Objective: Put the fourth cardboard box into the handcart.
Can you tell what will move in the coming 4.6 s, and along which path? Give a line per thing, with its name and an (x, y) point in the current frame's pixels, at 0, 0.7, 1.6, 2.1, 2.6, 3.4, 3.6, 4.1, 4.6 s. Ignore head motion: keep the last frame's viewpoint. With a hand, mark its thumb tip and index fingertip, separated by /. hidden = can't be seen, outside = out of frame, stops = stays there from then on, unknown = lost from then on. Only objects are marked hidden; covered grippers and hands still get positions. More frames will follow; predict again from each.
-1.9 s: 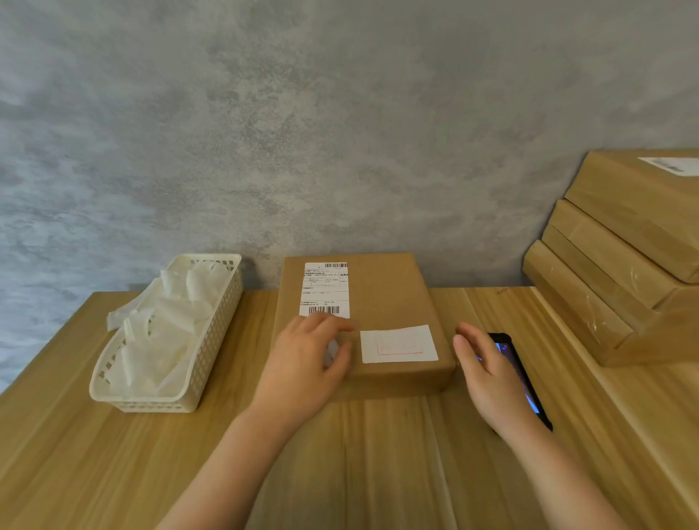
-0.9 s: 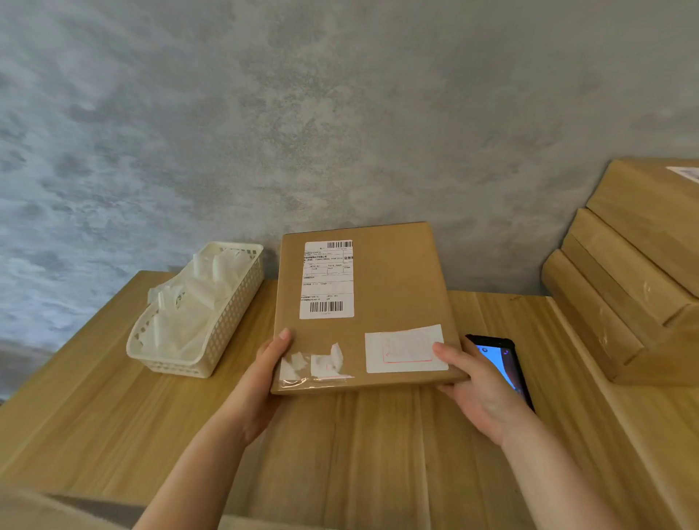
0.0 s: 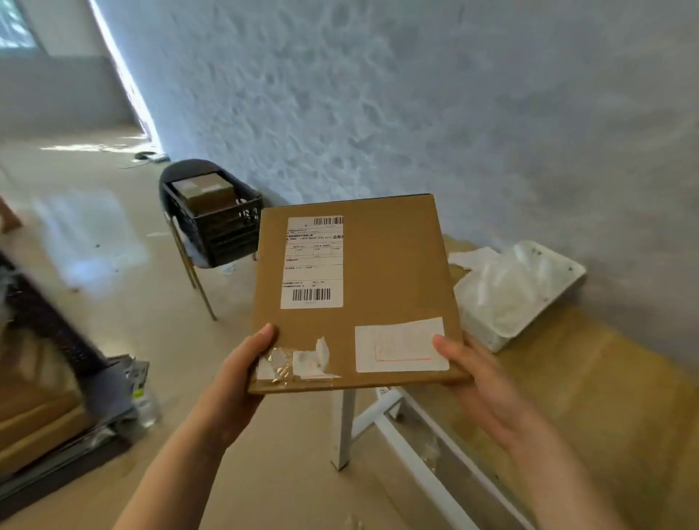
cardboard box with torn sticker remnants: (354, 293) (166, 239) (187, 173) (210, 179) (220, 193) (221, 209) stops
left hand: (280, 327)/(300, 331) (114, 263)/(136, 270) (159, 175)/(163, 186) (175, 172)/(188, 181) (196, 188)/(195, 202) (199, 204)/(195, 218) (198, 204)/(192, 217) (201, 192)/(189, 191) (210, 182)/(214, 177)
right hand: (434, 347)/(421, 322) (202, 246)/(212, 259) (211, 171)/(212, 180) (231, 162)/(236, 177) (230, 174)/(239, 187) (230, 195)/(239, 204) (229, 194)/(240, 202) (230, 186)/(236, 184) (238, 178)/(241, 176)

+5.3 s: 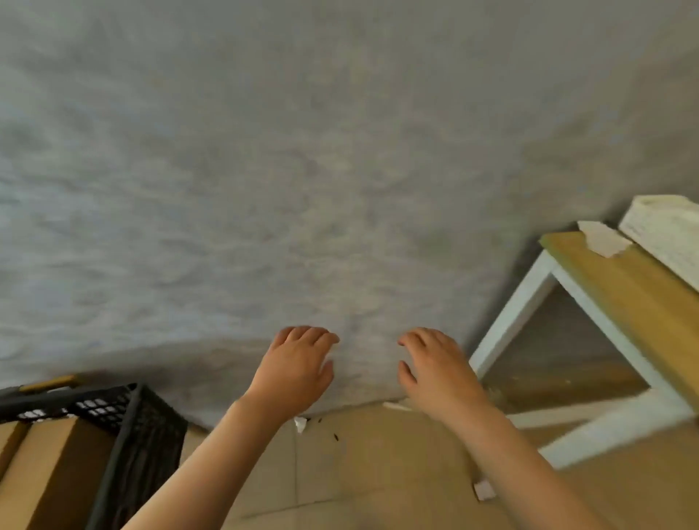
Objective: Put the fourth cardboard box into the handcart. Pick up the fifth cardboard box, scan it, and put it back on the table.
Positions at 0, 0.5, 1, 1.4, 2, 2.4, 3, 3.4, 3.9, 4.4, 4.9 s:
left hand: (330, 360)/(333, 343) outside outside outside outside outside outside outside outside outside outside
right hand: (400, 360)/(398, 341) outside outside outside outside outside outside outside outside outside outside

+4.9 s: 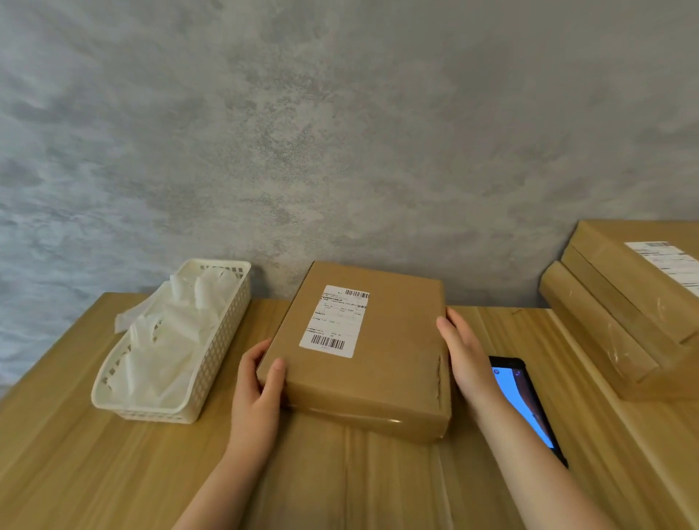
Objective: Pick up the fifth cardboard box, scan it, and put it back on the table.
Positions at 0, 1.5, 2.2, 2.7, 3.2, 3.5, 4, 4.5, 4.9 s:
cardboard box with scuffed edge: (362, 348) (377, 344) stops
black handheld barcode scanner: (523, 408) (488, 334) (420, 360) (434, 378) (455, 391) (457, 402) (467, 403) stops
left hand: (283, 357)/(275, 341) (279, 370)/(287, 340) (297, 378)/(294, 340) (296, 379)/(295, 342) (301, 375)/(295, 344) (286, 370)/(296, 345) stops
right hand: (439, 316)/(437, 304) (465, 345)/(507, 301) (384, 375)/(422, 328) (396, 398)/(435, 347) (405, 404)/(451, 361) (403, 418)/(450, 368) (410, 419)/(459, 380) (410, 415)/(493, 401) (411, 413)/(493, 402)

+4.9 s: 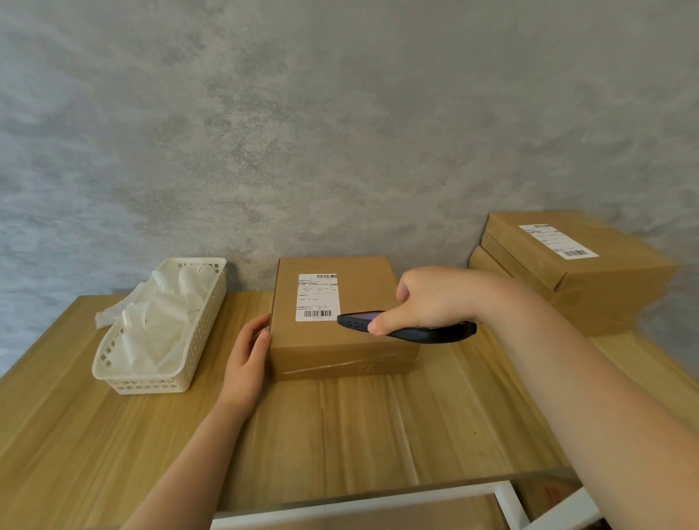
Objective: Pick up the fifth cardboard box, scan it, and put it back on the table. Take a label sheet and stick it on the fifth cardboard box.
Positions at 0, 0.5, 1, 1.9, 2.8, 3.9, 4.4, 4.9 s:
black handheld barcode scanner: (405, 327) (456, 322) (451, 351) (464, 356) stops
white label sticker with red outline: hidden hidden hidden hidden (132, 300) (255, 286) (291, 303) (282, 298)
left hand: (267, 331)/(275, 314) (267, 332)/(275, 315) (267, 332)/(275, 316) (158, 307)/(166, 288) (110, 308)/(103, 312) (238, 303)/(238, 311) (259, 327)/(266, 332) (262, 325)/(266, 328)
right hand: (365, 327)/(418, 315) (428, 316)/(465, 309) (435, 357)/(469, 345) (268, 300)/(268, 285) (239, 310)/(238, 305) (258, 298)/(254, 300) (293, 312)/(284, 309) (292, 310)/(309, 285)

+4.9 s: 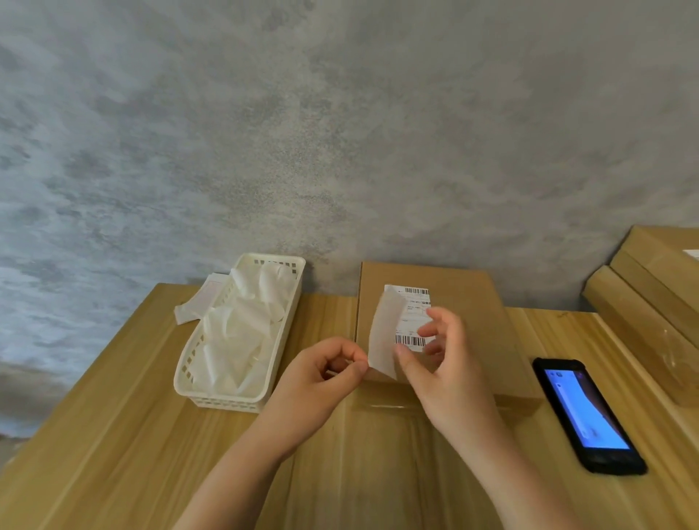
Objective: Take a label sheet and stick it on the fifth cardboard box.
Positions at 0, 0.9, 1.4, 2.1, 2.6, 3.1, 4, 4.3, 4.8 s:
white label sticker with red outline: (387, 331) (382, 342) (406, 330) (456, 341) (507, 331) (549, 345) (544, 359) stops
translucent label backing paper: hidden (347, 347) (223, 345) (251, 352) stops
left hand: (364, 364)/(370, 372) (316, 348)/(324, 355) (204, 344)/(212, 352) (238, 354)/(244, 337) (362, 321)/(373, 323) (437, 323)/(439, 332) (454, 344)/(451, 347) (450, 341)/(444, 333) (448, 372)/(447, 353)
right hand: (397, 346)/(418, 315) (406, 327)/(400, 335) (430, 319)/(419, 323) (446, 322)/(435, 330) (474, 321)/(467, 319) (519, 360)/(510, 356) (527, 387)/(522, 389) (543, 372)/(545, 378) (528, 377)/(512, 344)

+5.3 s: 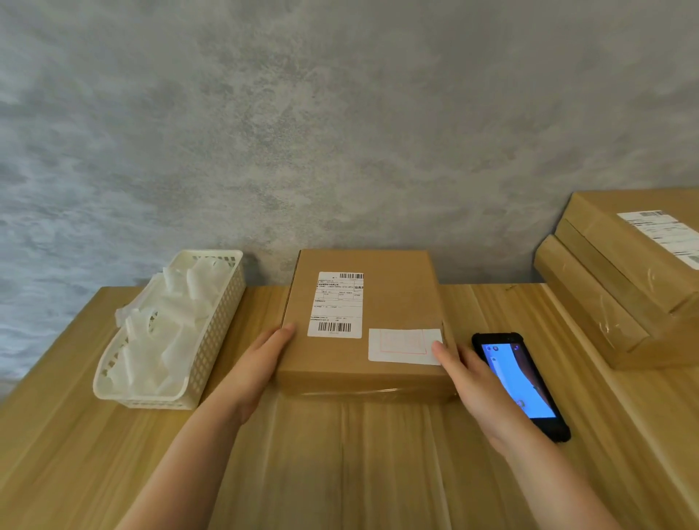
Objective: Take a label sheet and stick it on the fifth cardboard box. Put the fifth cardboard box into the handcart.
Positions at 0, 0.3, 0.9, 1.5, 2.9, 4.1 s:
cardboard box with scuffed edge: (366, 321) (368, 323) (311, 312) outside outside outside
left hand: (297, 321)/(297, 325) (294, 329)/(305, 331) (191, 378)/(233, 357) outside outside outside
right hand: (434, 342)/(434, 337) (431, 345)/(433, 338) (421, 312)/(385, 315) outside outside outside

